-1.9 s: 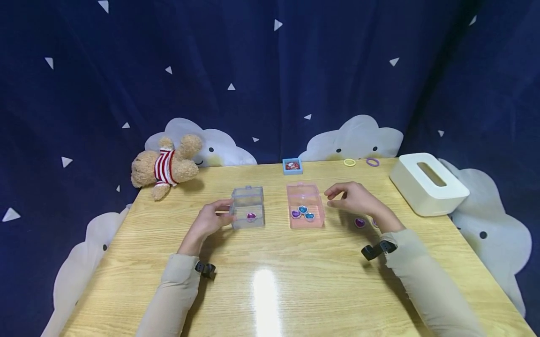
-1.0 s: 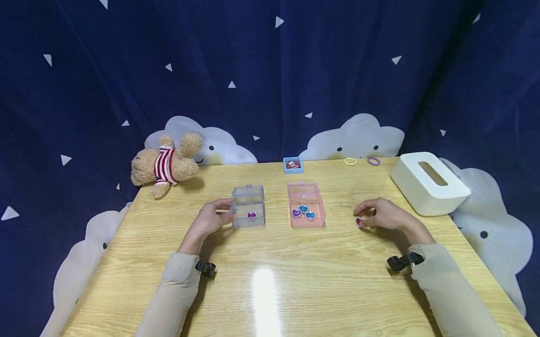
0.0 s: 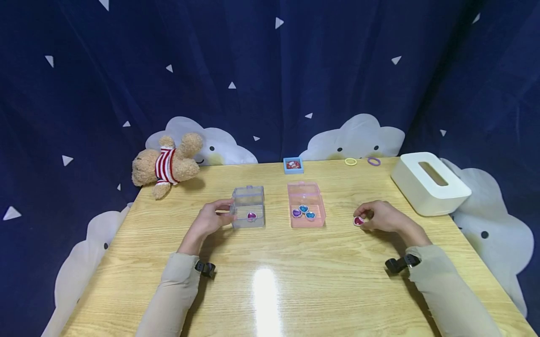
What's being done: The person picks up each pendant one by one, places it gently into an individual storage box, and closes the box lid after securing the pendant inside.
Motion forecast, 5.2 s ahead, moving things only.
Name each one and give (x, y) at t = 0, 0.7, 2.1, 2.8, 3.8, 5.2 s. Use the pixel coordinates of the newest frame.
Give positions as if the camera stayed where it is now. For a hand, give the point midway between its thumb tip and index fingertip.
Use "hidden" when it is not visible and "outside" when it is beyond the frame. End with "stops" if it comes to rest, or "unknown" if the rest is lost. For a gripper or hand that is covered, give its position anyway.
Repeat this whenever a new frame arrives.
magenta gem pendant: (359, 221) (352, 210) (293, 194) (261, 201) (251, 209) (254, 209)
right hand: (359, 222) (353, 211) (296, 196) (264, 202) (253, 211) (263, 201)

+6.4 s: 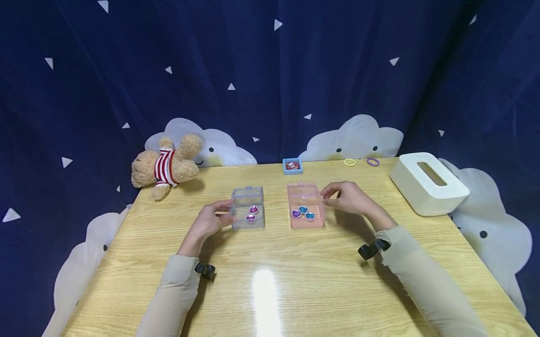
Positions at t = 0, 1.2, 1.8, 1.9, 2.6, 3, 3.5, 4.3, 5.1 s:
purple gem pendant: (378, 224) (378, 224) (379, 223) (379, 223) (366, 214) (351, 206) (320, 200) (280, 197) (254, 205)
right hand: (325, 199) (374, 218) (377, 224) (377, 224) (368, 215) (351, 208) (322, 202) (282, 199) (256, 207)

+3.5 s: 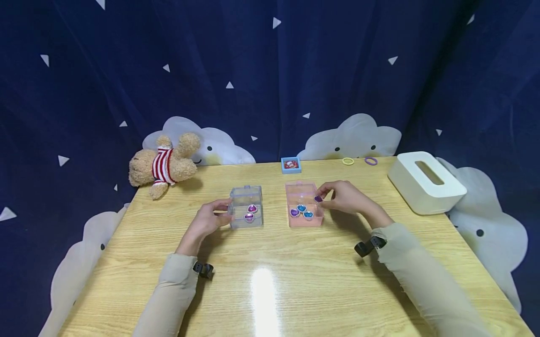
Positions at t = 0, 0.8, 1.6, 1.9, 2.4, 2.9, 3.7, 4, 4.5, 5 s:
purple gem pendant: (318, 198) (279, 196) (252, 204) (248, 208) (246, 210) (240, 219) stops
right hand: (320, 201) (280, 198) (254, 206) (249, 211) (248, 213) (249, 212) (254, 200) (258, 192) (261, 192) (261, 186)

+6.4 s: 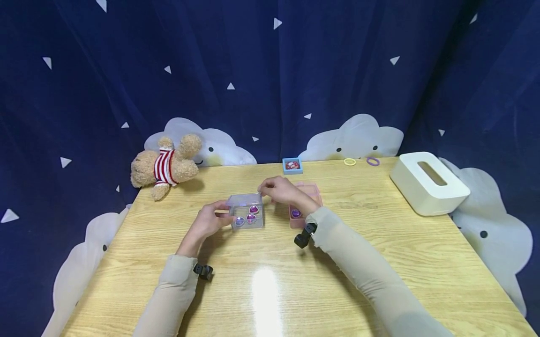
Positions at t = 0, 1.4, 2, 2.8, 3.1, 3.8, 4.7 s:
left hand: (236, 213) (236, 208) (236, 203) (276, 204) (286, 206) (295, 210) (295, 209)
right hand: (261, 191) (263, 198) (288, 184) (315, 179) (319, 183) (320, 186) (320, 181)

